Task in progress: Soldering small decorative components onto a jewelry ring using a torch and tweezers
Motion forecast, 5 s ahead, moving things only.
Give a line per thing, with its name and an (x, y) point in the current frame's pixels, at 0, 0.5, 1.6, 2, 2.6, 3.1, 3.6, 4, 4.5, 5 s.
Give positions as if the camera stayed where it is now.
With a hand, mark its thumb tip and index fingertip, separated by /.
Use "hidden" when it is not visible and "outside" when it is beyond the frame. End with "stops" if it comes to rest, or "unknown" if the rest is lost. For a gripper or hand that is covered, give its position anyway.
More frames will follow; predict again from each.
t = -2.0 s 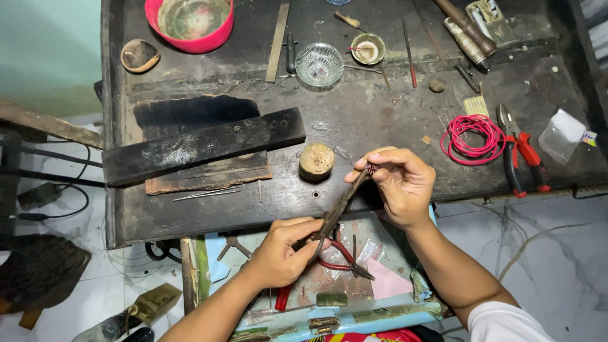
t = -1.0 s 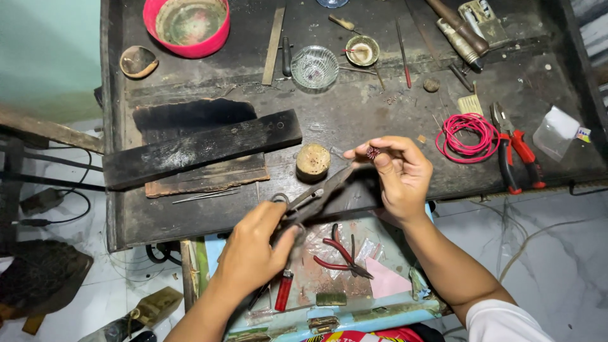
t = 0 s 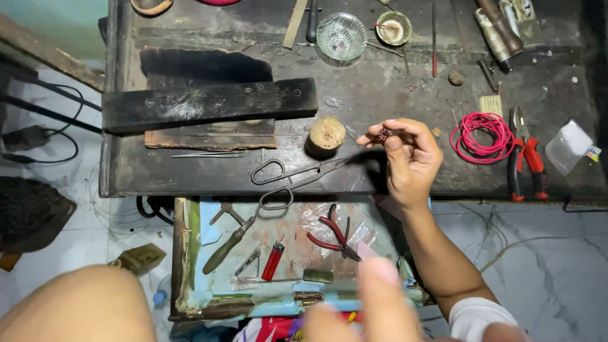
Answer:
metal shears with loop handles: (300, 178) (300, 178) (313, 176) (336, 192) (336, 191) (334, 191) (336, 192) (336, 197) (338, 199) (297, 175)
small ornate copper ring: (385, 134) (383, 135) (402, 131) (386, 145) (380, 149) (379, 149) (380, 150) (386, 154) (385, 156) (390, 143)
right hand: (390, 140)/(388, 127) (391, 139)/(388, 126) (401, 141)/(406, 122) (387, 154)/(394, 141) (383, 156)/(386, 144) (380, 155)/(383, 144) (382, 158)/(385, 147) (388, 160)/(395, 150) (388, 160)/(393, 152) (390, 150)/(395, 136)

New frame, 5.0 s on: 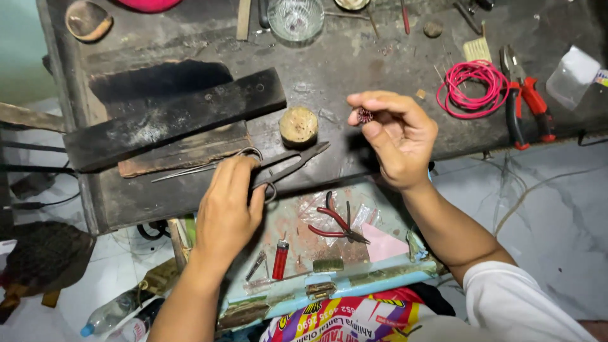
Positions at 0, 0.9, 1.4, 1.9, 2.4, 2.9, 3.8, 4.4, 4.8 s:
metal shears with loop handles: (280, 167) (244, 165) stops
small ornate copper ring: (365, 115) (352, 130) (328, 160) (327, 160) (325, 156) (319, 148) (316, 137) stops
small red-handled pliers: (341, 228) (323, 204) (318, 196) (312, 193) (310, 188) (299, 172) (296, 166) stops
left hand: (260, 187)/(257, 162) (319, 202)/(339, 185) (317, 202)/(336, 190) (312, 199)/(330, 188) (312, 193)/(333, 185) (301, 176)/(317, 180) (298, 170)/(313, 172) (297, 168)/(311, 176) (296, 167)/(308, 177)
right hand: (366, 123)/(370, 106) (355, 140)/(355, 123) (329, 165)/(330, 153) (330, 163)/(332, 152) (324, 160)/(327, 151) (318, 154)/(314, 137) (316, 142)/(311, 128) stops

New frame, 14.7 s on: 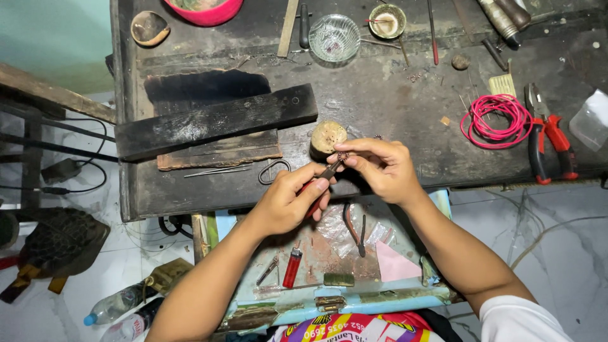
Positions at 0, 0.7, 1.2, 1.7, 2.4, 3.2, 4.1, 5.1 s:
left hand: (327, 180)/(337, 190) (326, 181)/(334, 194) (324, 181)/(333, 192) (324, 182)/(335, 188) (327, 181)/(334, 196) (327, 181)/(332, 197) (327, 181)/(336, 187) (327, 183)/(330, 200)

